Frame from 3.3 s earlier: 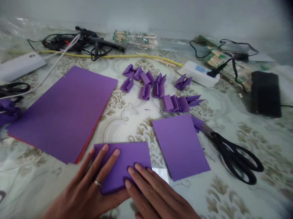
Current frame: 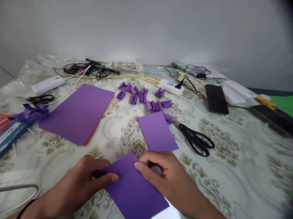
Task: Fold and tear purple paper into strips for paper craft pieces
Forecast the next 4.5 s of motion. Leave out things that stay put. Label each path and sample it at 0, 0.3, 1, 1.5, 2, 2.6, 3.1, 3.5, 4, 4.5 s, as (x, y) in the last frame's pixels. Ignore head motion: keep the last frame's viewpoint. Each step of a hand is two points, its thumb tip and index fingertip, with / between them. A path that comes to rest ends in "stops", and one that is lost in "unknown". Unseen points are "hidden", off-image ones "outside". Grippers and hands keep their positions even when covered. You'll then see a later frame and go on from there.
purple paper sheet: (133, 186) (132, 185) (125, 173) (126, 175) (126, 164) (123, 169) stops
left hand: (117, 175)/(99, 189) (119, 175)/(104, 189) (112, 161)/(116, 148) (113, 166)/(124, 158) (97, 138)/(98, 141) (81, 128)/(82, 142) (108, 166)/(115, 145) (108, 158)/(114, 147) (107, 157)/(113, 147) (111, 167)/(122, 152)
right hand: (134, 161)/(144, 179) (133, 161)/(143, 178) (138, 161)/(139, 171) (137, 157)/(140, 164) (142, 151)/(155, 165) (141, 153)/(147, 166) (141, 153)/(153, 167) (142, 150)/(155, 166) (144, 149)/(151, 164) (139, 157)/(149, 171)

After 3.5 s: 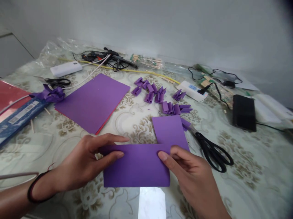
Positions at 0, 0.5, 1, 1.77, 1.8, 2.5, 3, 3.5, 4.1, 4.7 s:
purple paper sheet: (136, 165) (138, 165) (137, 167) (137, 176) (137, 176) (135, 169) (130, 150) stops
left hand: (121, 152)/(129, 142) (121, 150)/(127, 142) (123, 161)/(137, 148) (121, 164)/(138, 151) (121, 164)/(138, 151) (120, 157)/(135, 143) (114, 142)/(121, 125) (115, 141)/(121, 124) (116, 142)/(123, 124) (118, 140)/(121, 123)
right hand: (158, 151)/(169, 170) (160, 150)/(165, 167) (153, 157)/(161, 173) (152, 156)/(157, 171) (152, 156)/(157, 171) (155, 151)/(155, 165) (157, 146)/(152, 162) (154, 147)/(148, 161) (140, 154)/(138, 169) (137, 158)/(132, 174)

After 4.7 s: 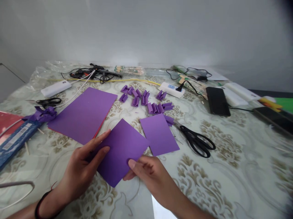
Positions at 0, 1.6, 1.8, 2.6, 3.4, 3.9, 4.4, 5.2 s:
purple paper sheet: (120, 151) (126, 153) (119, 144) (124, 138) (125, 142) (126, 148) (124, 187) (110, 168)
left hand: (108, 147)/(109, 131) (111, 150)/(114, 134) (108, 145)/(104, 127) (119, 153)/(114, 166) (124, 162)/(123, 172) (122, 159)/(123, 162) (120, 162)/(122, 168) (103, 144)/(101, 150)
right hand: (126, 159)/(125, 176) (114, 177)/(121, 196) (126, 160)/(132, 175) (140, 144)/(141, 153) (141, 145)/(146, 160) (140, 146)/(152, 162) (130, 166)/(131, 174) (153, 155)/(154, 160)

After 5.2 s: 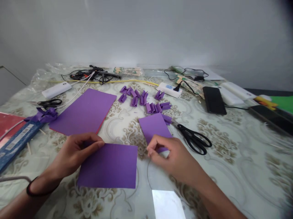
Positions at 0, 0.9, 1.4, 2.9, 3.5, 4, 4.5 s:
purple paper sheet: (110, 165) (116, 195) (120, 188) (117, 198) (117, 203) (128, 188) (138, 158)
left hand: (103, 143)/(101, 149) (117, 169)/(124, 166) (120, 166)/(125, 169) (119, 172)/(122, 173) (117, 175)/(120, 180) (110, 171)/(113, 175) (102, 150)/(102, 154)
right hand: (151, 153)/(151, 157) (130, 160)/(133, 169) (127, 167)/(128, 172) (128, 171)/(128, 174) (126, 176)/(125, 180) (137, 165)/(135, 167) (150, 144)/(152, 146)

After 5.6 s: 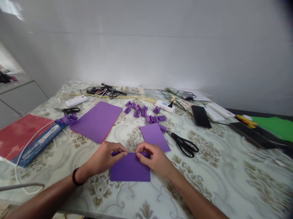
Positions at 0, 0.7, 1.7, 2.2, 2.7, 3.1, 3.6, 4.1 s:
purple paper sheet: (130, 167) (124, 158) (127, 154) (129, 177) (131, 186) (130, 187) (127, 197) (128, 195)
left hand: (127, 153)/(128, 156) (121, 145)/(121, 146) (119, 145)/(126, 139) (119, 152)/(128, 149) (123, 153)/(120, 159) (128, 159)/(126, 163) (131, 169)/(128, 175) (132, 164)/(128, 171)
right hand: (137, 154)/(137, 155) (145, 150)/(146, 150) (139, 150)/(141, 152) (135, 157)/(137, 160) (140, 156)/(138, 151) (136, 159)/(138, 161) (130, 170)/(131, 171) (130, 166)/(134, 170)

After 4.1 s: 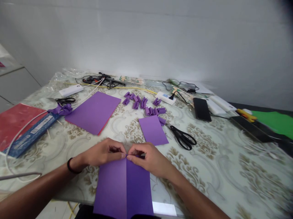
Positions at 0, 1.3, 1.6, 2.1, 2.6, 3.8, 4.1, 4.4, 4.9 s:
purple paper sheet: (123, 186) (122, 156) (122, 156) (121, 156) (120, 156) (111, 149) stops
purple paper piece: hidden hidden hidden hidden hidden (136, 159) (136, 160) (138, 161) (144, 165)
left hand: (128, 156)/(124, 162) (122, 149)/(129, 137) (122, 148)/(128, 135) (117, 155)/(124, 141) (116, 155)/(124, 141) (120, 191)/(123, 156) (122, 197)/(124, 159) (122, 198)/(123, 160) (121, 196)/(123, 159)
right hand: (126, 157)/(130, 161) (144, 147)/(140, 143) (144, 150)/(142, 140) (144, 152)/(139, 139) (143, 159)/(138, 146) (144, 169)/(138, 160) (145, 168)/(138, 160) (146, 169)/(140, 161) (152, 174)/(145, 164)

